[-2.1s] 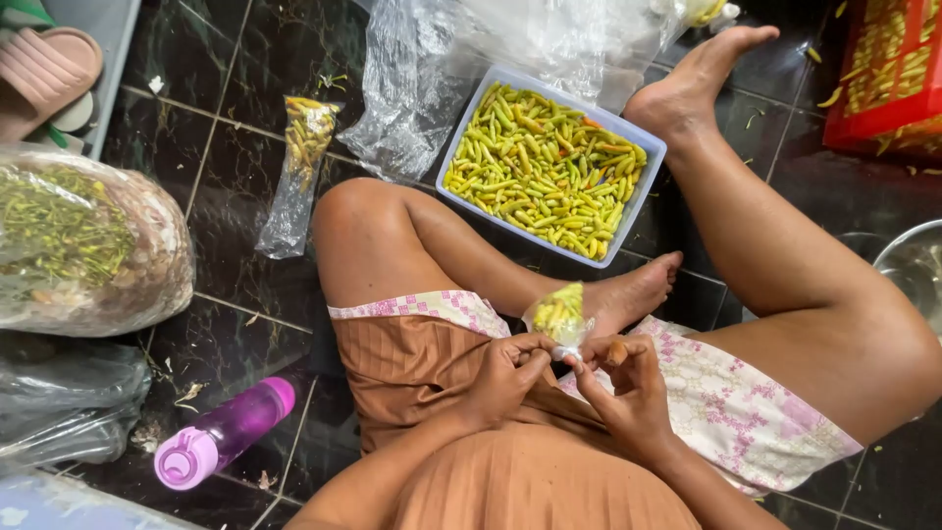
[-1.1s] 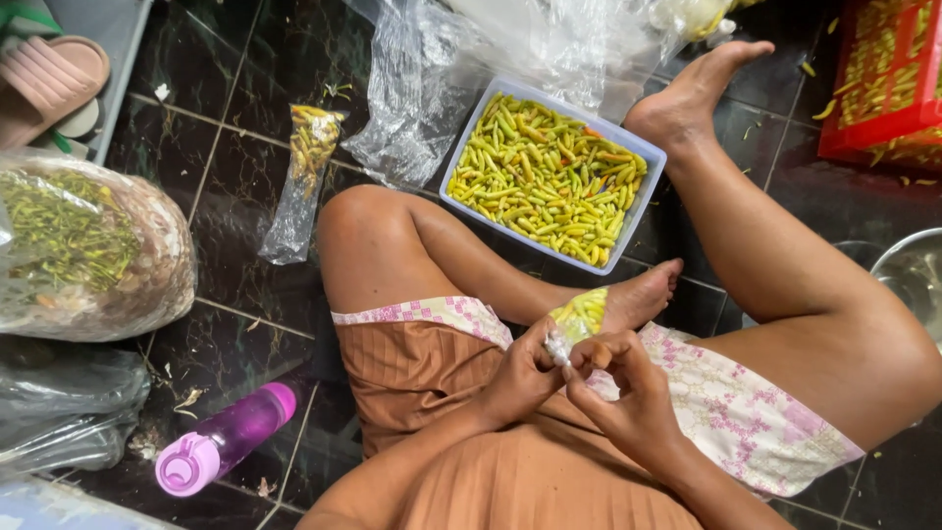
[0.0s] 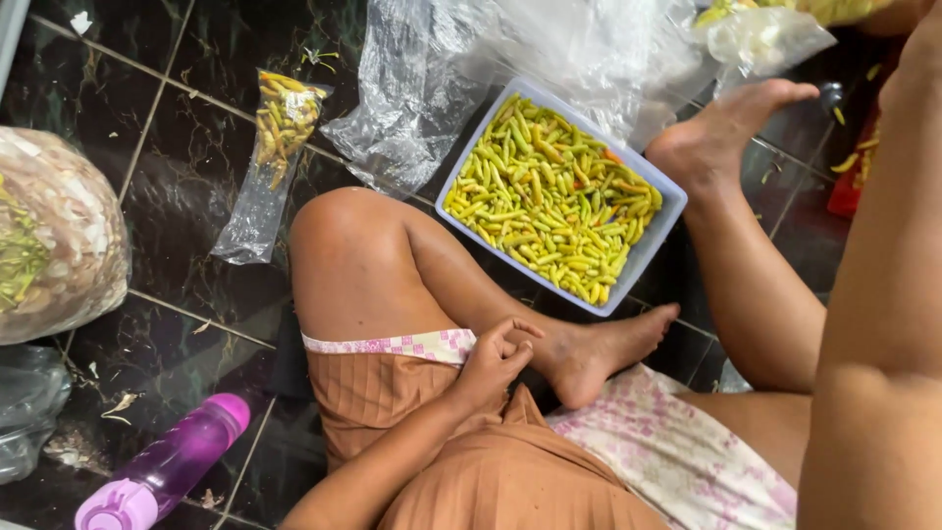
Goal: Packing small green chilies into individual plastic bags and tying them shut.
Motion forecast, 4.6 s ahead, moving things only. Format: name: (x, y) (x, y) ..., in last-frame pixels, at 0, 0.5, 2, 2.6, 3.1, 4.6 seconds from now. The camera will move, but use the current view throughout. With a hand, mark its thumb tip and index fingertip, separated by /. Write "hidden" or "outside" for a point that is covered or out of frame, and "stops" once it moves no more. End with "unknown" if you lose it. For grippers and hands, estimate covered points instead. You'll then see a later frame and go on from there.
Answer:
small clear plastic bag: hidden (774, 48) (595, 348) (570, 329) (556, 317) (438, 232)
left hand: (527, 348)/(542, 335) (539, 339)/(552, 330) (534, 356)/(539, 331) (534, 357)/(512, 383) (531, 365)/(534, 326) (496, 304)/(498, 290)
right hand: outside/(930, 23) (791, 17)/(804, 1) (520, 429)/(512, 405) (649, 347)/(673, 324) (622, 343)/(638, 330) (516, 284)/(512, 309)

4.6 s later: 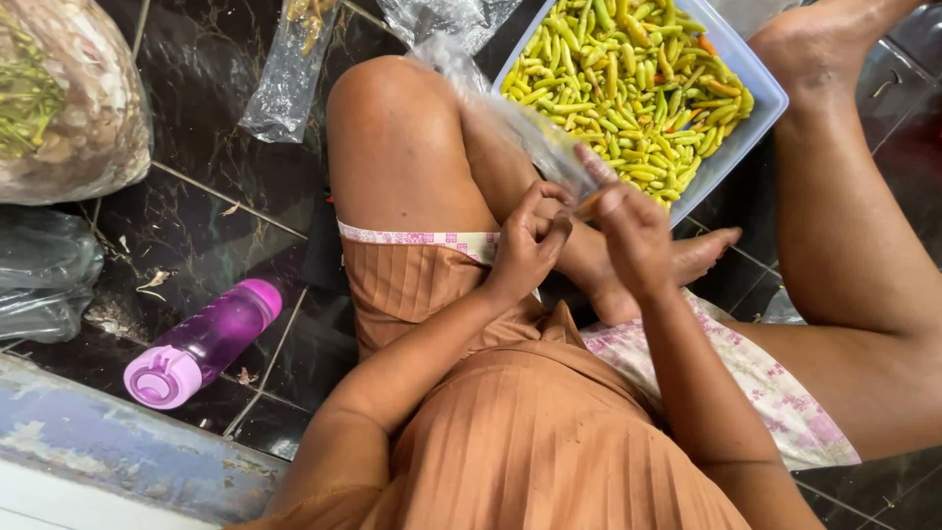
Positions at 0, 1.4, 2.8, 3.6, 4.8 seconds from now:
small clear plastic bag: (515, 125) (601, 105) (621, 85) (655, 98) (641, 104)
left hand: (564, 218)/(571, 202) (630, 171)/(643, 154) (669, 195)/(693, 173) (635, 164)/(664, 150) (645, 189)/(679, 166)
right hand: (604, 195)/(591, 224) (752, 140)/(741, 113) (779, 178)/(731, 125) (790, 35)/outside (769, 171)/(780, 123)

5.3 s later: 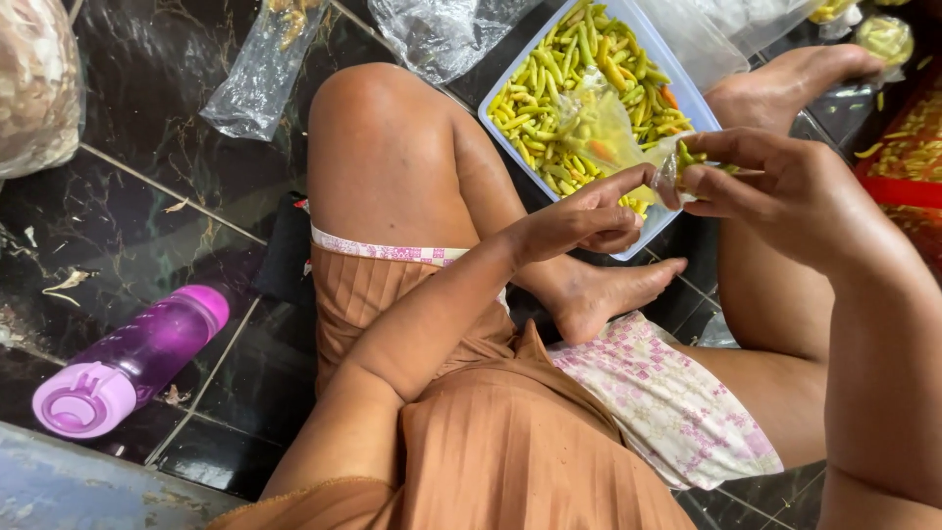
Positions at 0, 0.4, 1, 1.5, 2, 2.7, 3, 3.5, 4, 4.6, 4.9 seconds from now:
small clear plastic bag: (611, 135) (612, 142) (621, 135) (634, 140) (631, 142) (606, 142) (626, 135) (619, 166) (626, 171) (607, 171) (605, 159)
handful of green chilies: (692, 159) (683, 182) hidden hidden hidden hidden hidden hidden hidden hidden hidden
handful of green chilies: hidden hidden hidden hidden (726, 184) (696, 158) hidden hidden hidden hidden hidden
handful of green chilies: hidden hidden hidden hidden hidden hidden hidden hidden (744, 186) (698, 217) hidden
left hand: (637, 221)/(664, 202) (638, 222)/(671, 198) (635, 214)/(677, 193) (622, 202)/(667, 180) (620, 217)/(666, 197) (626, 212)/(671, 200) (620, 222)/(673, 198) (610, 225)/(665, 212) (617, 218)/(670, 213) (611, 213)/(662, 210) (609, 213)/(666, 208)
right hand: (701, 182)/(691, 155) (712, 207)/(697, 161) (723, 172)/(733, 151) (618, 203)/(622, 192) (718, 189)/(718, 176) (709, 179)/(701, 172) (748, 185)/(740, 169) (684, 126)/(716, 95) (739, 180)/(739, 166) (692, 215)/(692, 193) (702, 192)/(694, 173)

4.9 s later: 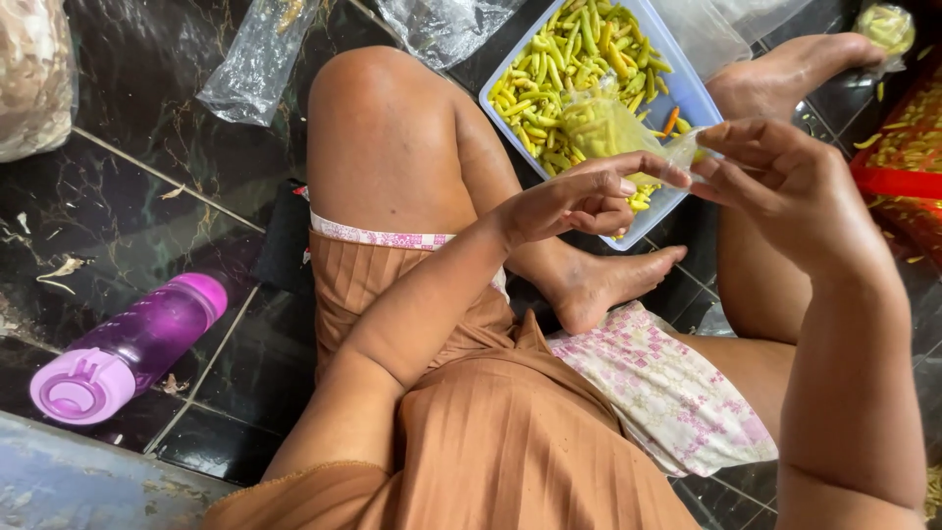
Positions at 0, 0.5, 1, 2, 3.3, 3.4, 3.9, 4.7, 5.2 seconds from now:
small clear plastic bag: (618, 132) (645, 134) (645, 133) (651, 137) (643, 125) (641, 127) (647, 165) (630, 164) (641, 166)
left hand: (623, 187)/(680, 184) (636, 189)/(696, 168) (627, 187)/(686, 170) (629, 193)/(691, 177) (625, 195)/(685, 179) (629, 191)/(687, 179) (627, 192)/(689, 183) (621, 194)/(683, 192) (624, 194)/(681, 204)
right hand: (715, 170)/(707, 150) (617, 252)/(601, 238) (555, 219)/(555, 209) (667, 183)/(681, 167) (742, 168)/(758, 151) (747, 158)/(751, 140) (681, 174)/(678, 155) (716, 202)/(725, 191) (713, 209)/(715, 192)

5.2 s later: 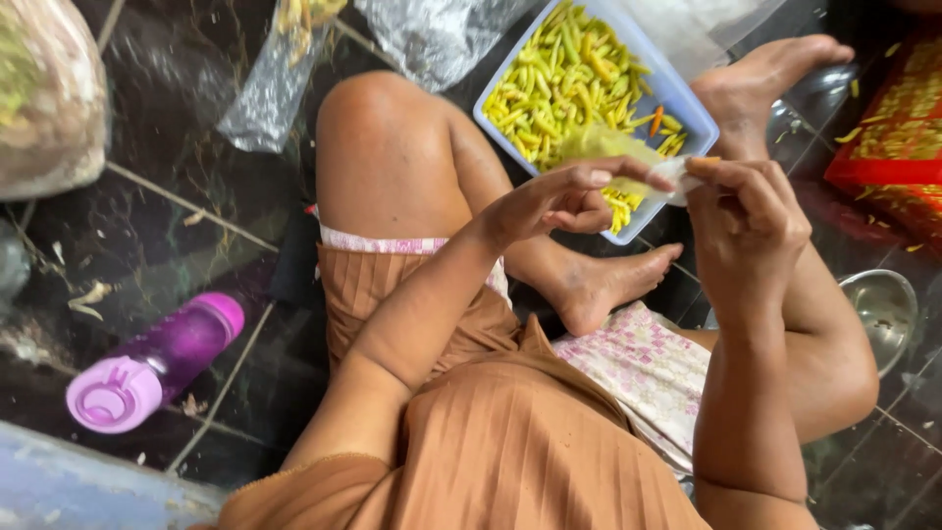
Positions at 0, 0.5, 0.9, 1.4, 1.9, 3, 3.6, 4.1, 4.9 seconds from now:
small clear plastic bag: (618, 155) (646, 226) (696, 252) (620, 234) (599, 241) (625, 290) (683, 296) (776, 507) (586, 266)
left hand: (602, 179)/(659, 185) (646, 267)/(656, 242) (639, 260)/(623, 281) (584, 259)/(575, 274) (578, 259)/(570, 274) (596, 307)/(600, 300) (674, 386)/(654, 363) outside/(654, 525) (573, 286)/(609, 288)
right hand: (693, 189)/(692, 172) (695, 236)/(701, 227) (804, 254)/(824, 232) (936, 38)/(848, 7) (933, 56)/(842, 18) (692, 342)/(666, 356) (627, 319)/(606, 332) (723, 457)/(691, 440) (600, 291)/(604, 277)

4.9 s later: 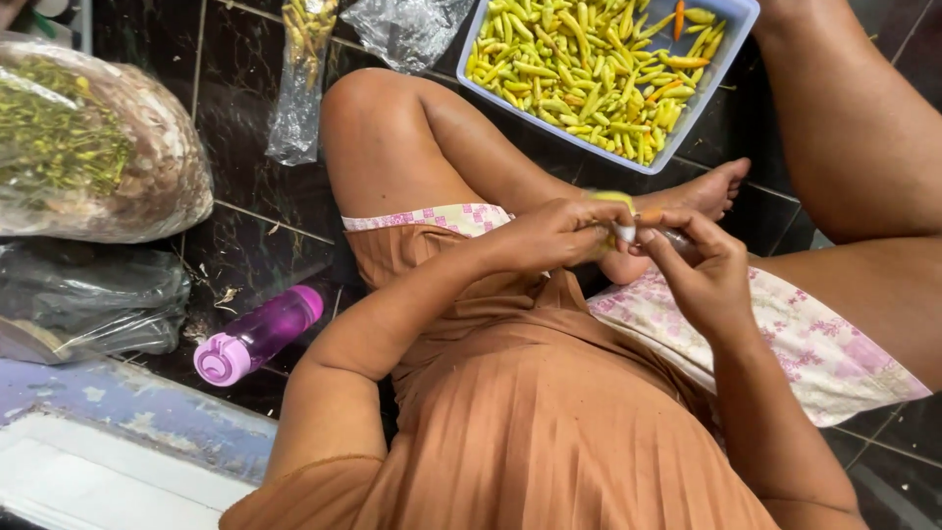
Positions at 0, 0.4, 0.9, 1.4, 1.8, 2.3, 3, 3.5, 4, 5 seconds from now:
small clear plastic bag: (611, 211) (596, 191) (604, 219) (616, 245) (615, 194) (614, 188) (617, 201) (590, 185) (597, 178) hidden
left hand: (595, 235)/(639, 228) (605, 217)/(633, 213) (596, 242)/(627, 230) (591, 269)/(622, 280) (608, 249)/(626, 248) (610, 239)/(623, 242) (588, 227)/(605, 217) (593, 224)/(606, 226) (589, 217)/(597, 222) (526, 194)/(543, 176)
right hand: (636, 234)/(640, 218) (614, 224)/(628, 207) (624, 241)/(641, 234) (642, 280)/(671, 259) (637, 233)/(697, 216) (629, 246)/(695, 196) (598, 239)/(625, 239) (597, 240)/(638, 207) (608, 248)/(664, 231) unknown

